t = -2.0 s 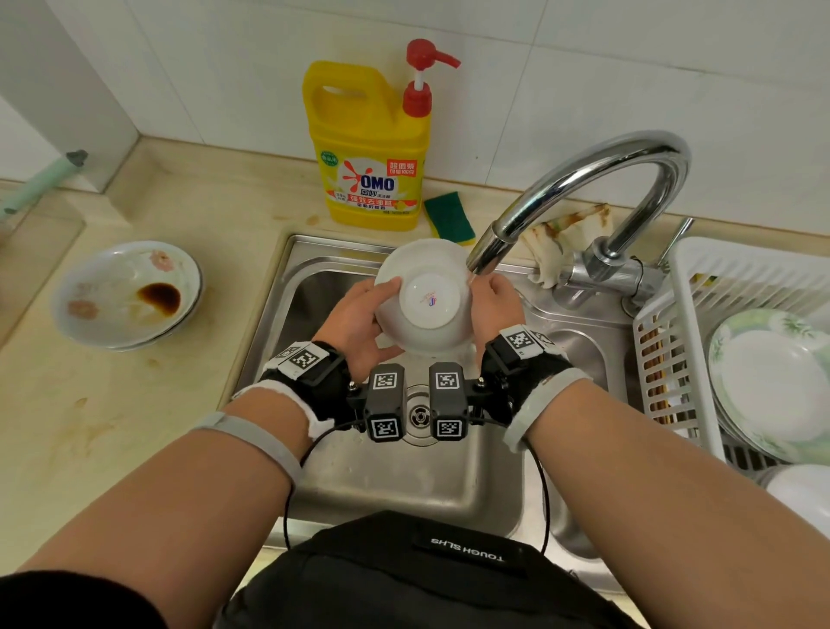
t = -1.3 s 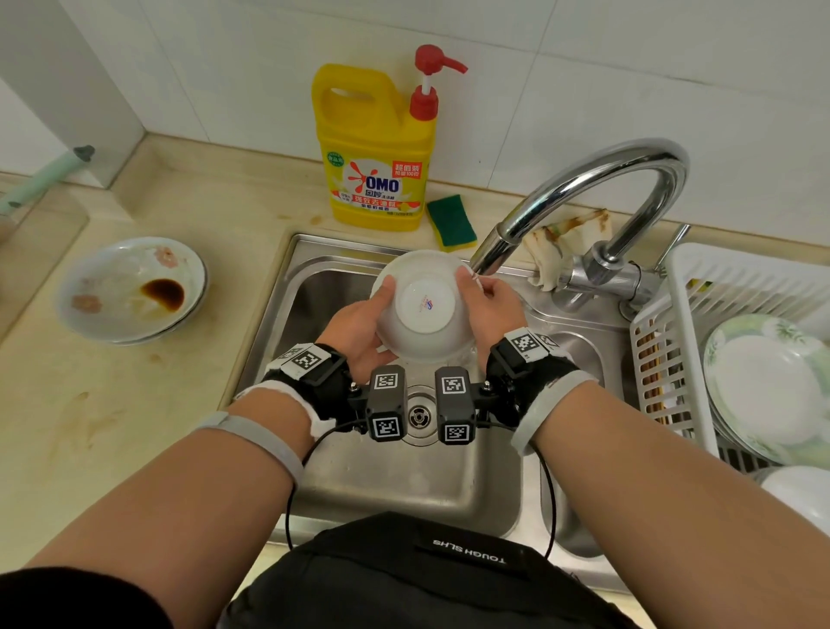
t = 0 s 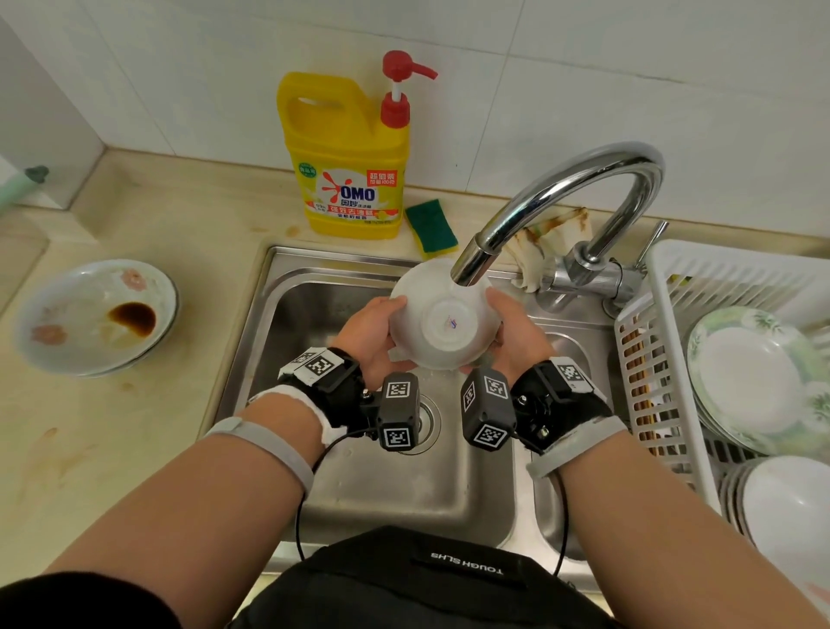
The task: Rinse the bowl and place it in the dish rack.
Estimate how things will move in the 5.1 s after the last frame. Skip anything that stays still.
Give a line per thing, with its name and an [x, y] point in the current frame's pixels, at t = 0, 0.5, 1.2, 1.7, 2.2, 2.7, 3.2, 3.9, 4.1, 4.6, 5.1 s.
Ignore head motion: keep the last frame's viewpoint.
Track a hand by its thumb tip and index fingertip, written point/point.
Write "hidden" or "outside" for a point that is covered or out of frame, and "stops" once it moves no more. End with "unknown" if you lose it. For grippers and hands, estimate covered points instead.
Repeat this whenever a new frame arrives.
white bowl with pink flowers: [444, 314] [432, 333] [420, 320] [420, 310] [419, 309] [416, 317] [447, 313] [408, 337] [389, 323] [408, 305] [458, 330]
left hand: [405, 299]/[410, 304] [408, 313]/[416, 328] [385, 336]/[395, 306] [402, 343]/[401, 331] [398, 326]/[389, 320] [385, 334]/[386, 321] [409, 325]/[414, 314] [364, 354]/[379, 328] [337, 326]/[345, 311] [338, 343]/[367, 280] [385, 373]/[416, 313]
right hand: [483, 286]/[473, 299] [456, 290]/[455, 305] [444, 334]/[445, 341] [433, 341]/[437, 331] [439, 297]/[443, 325] [434, 312]/[436, 324] [489, 317]/[482, 300] [454, 358]/[444, 351] [435, 348]/[421, 331] [464, 335]/[450, 315] [515, 364]/[496, 338]

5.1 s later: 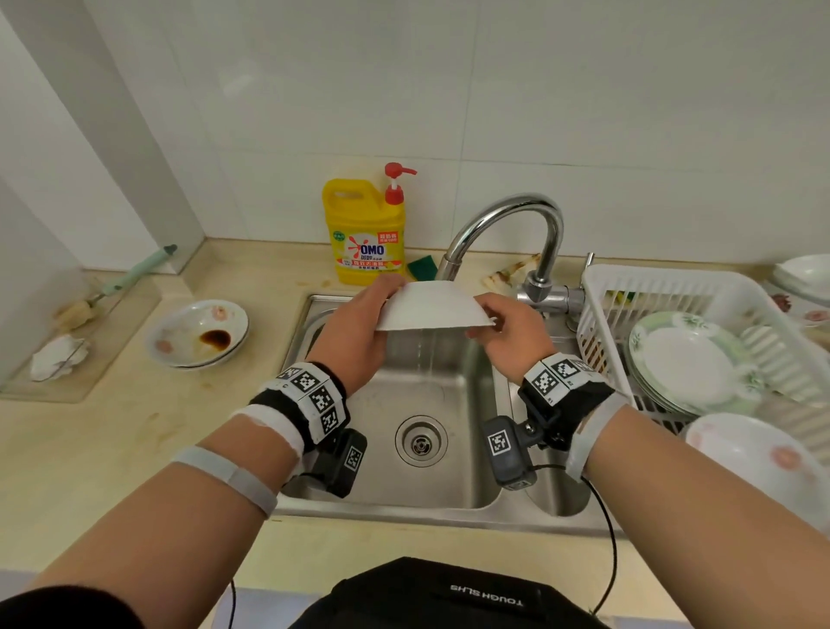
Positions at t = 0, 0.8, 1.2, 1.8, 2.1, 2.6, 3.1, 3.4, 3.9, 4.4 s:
white bowl with pink flowers: [434, 307] [707, 360] [735, 435] [718, 457] stops
white bowl with pink flowers: [197, 332] [197, 332] [197, 332] [197, 332] [197, 332] [197, 332] [197, 332] [197, 332] [187, 328] [303, 291]
left hand: [388, 328]/[403, 285] [717, 401]/[695, 344] [646, 422]/[631, 382] [654, 424]/[620, 374] [652, 426]/[621, 375] [473, 405]/[476, 400] [188, 368]/[168, 354] [177, 351]/[140, 345] [144, 336]/[130, 332] [263, 301]/[250, 284]
right hand: [475, 329]/[460, 311] [810, 367]/[808, 372] outside [821, 478]/outside outside [614, 356]/[614, 371] [351, 359]/[355, 365] [329, 348]/[332, 354] [308, 353]/[311, 360] [396, 353]/[399, 361]

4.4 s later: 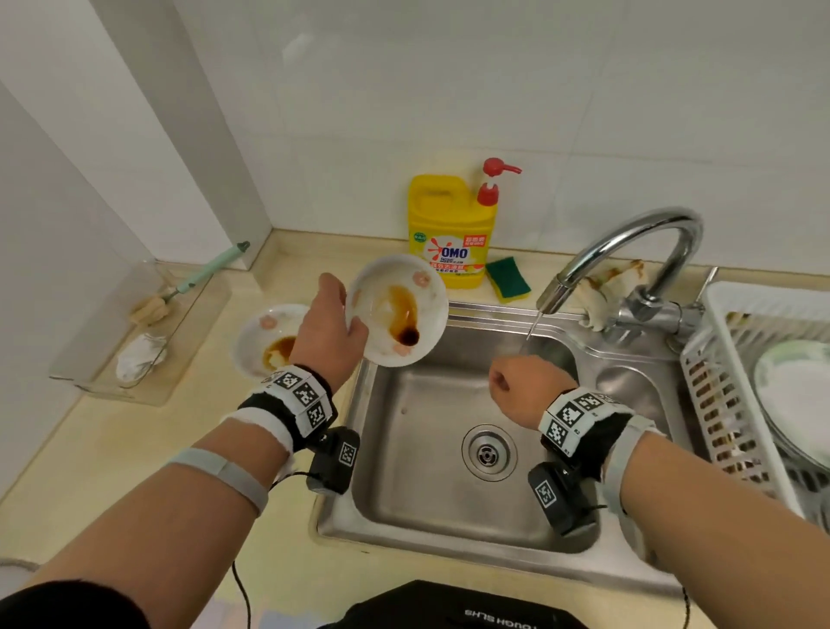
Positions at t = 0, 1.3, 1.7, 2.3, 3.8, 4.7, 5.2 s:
white bowl with pink flowers: [397, 310] [469, 333] [489, 338] [492, 336] [491, 342] [485, 334] [493, 335]
left hand: [355, 320]/[344, 303] [436, 330]/[434, 316] [458, 326]/[455, 310] [462, 319]/[458, 304] [461, 343]/[462, 329] [481, 355]/[479, 353] [472, 348]/[472, 348]
right hand: [494, 382]/[496, 390] [537, 365]/[538, 364] [524, 328]/[521, 345] [525, 312]/[521, 335] [529, 324]/[525, 339] [509, 354]/[507, 342] [522, 328]/[517, 349]

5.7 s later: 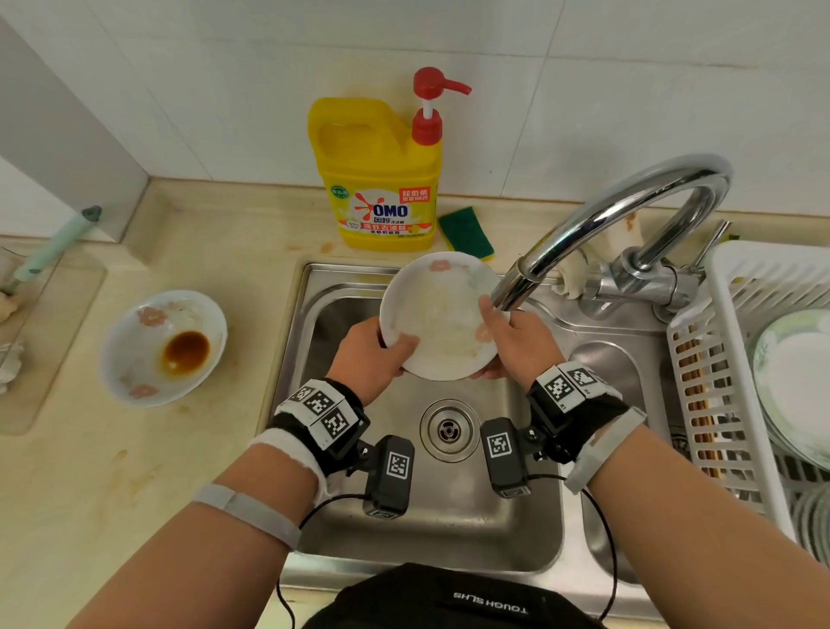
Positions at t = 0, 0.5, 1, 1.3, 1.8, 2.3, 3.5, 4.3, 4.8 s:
white bowl with pink flowers: [444, 315] [443, 312] [447, 305] [455, 293] [451, 303] [451, 303] [453, 315] stops
left hand: [412, 334]/[408, 331] [423, 349]/[423, 338] [425, 337]/[417, 327] [433, 333]/[428, 318] [427, 341]/[416, 324] [419, 341]/[415, 336] [406, 322]/[405, 321] [417, 333]/[418, 327] [409, 323]/[406, 320]
right hand: [481, 301]/[476, 335] [464, 328]/[464, 340] [471, 315]/[472, 337] [473, 324]/[476, 324] [479, 330]/[475, 330] [492, 319]/[486, 332] [489, 305]/[488, 331] [493, 304]/[489, 334] [475, 319]/[488, 335]

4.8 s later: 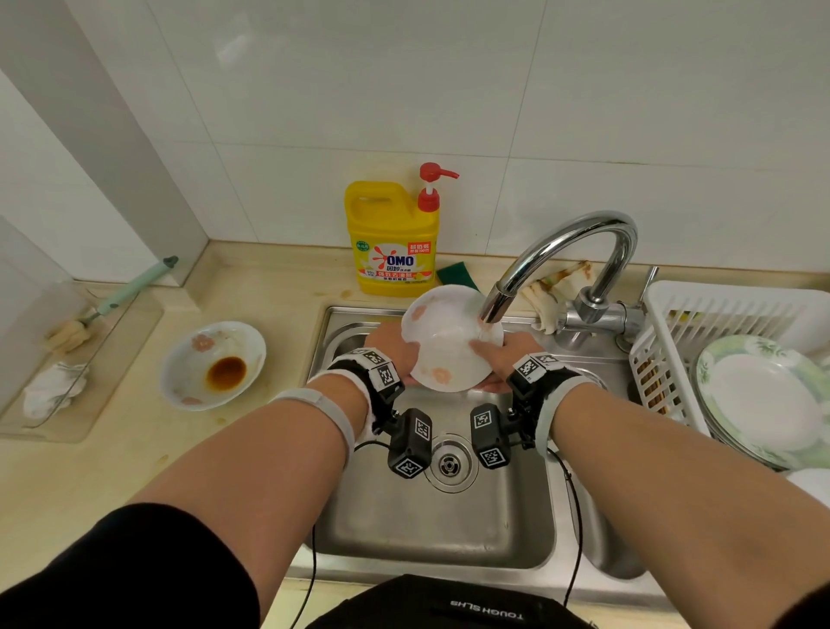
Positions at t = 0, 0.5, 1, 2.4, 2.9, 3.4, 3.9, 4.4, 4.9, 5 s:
white bowl with pink flowers: [451, 337] [446, 335] [450, 346] [439, 352] [455, 356] [465, 351] [465, 350] [465, 356] stops
left hand: [415, 343]/[411, 343] [423, 364]/[412, 358] [413, 361]/[412, 357] [404, 377]/[406, 349] [422, 346]/[427, 347] [441, 349]/[439, 352] [438, 344]/[435, 351] [442, 349]/[441, 354] [447, 354]/[441, 362] [449, 353]/[442, 360]
right hand: [468, 340]/[479, 354] [465, 352]/[471, 357] [468, 322]/[483, 359] [479, 359]/[473, 359] [489, 342]/[479, 343] [449, 336]/[497, 334] [473, 343]/[491, 333] [481, 324]/[498, 336] [458, 339]/[507, 338] [463, 329]/[508, 338]

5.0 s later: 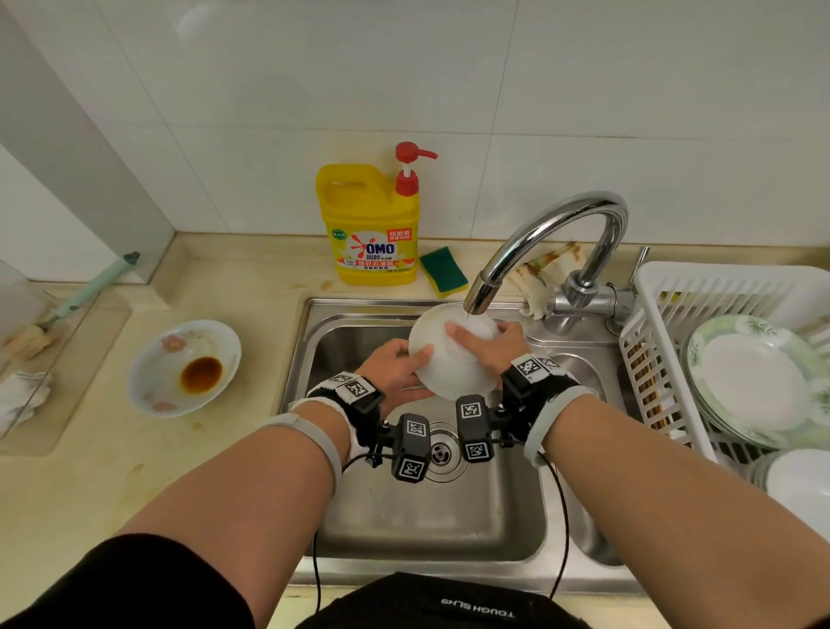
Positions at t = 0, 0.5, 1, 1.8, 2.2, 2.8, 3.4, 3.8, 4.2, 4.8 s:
white bowl with pink flowers: [456, 350] [449, 352] [453, 352] [439, 354] [431, 356] [434, 354] [433, 348] [447, 342] [476, 348] [470, 344]
left hand: [434, 346]/[428, 353] [427, 346]/[419, 340] [433, 338]/[430, 344] [417, 327]/[425, 334] [421, 321]/[421, 332] [415, 326]/[424, 340] [404, 326]/[406, 336] [412, 331]/[421, 339] [451, 344]/[450, 331] [431, 321]/[438, 322]
right hand: [448, 321]/[496, 326] [454, 332]/[471, 331] [461, 307]/[479, 323] [451, 296]/[469, 339] [458, 304]/[457, 325] [464, 306]/[453, 353] [458, 311]/[458, 327] [491, 306]/[478, 336] [506, 326]/[488, 342] [509, 325]/[496, 338]

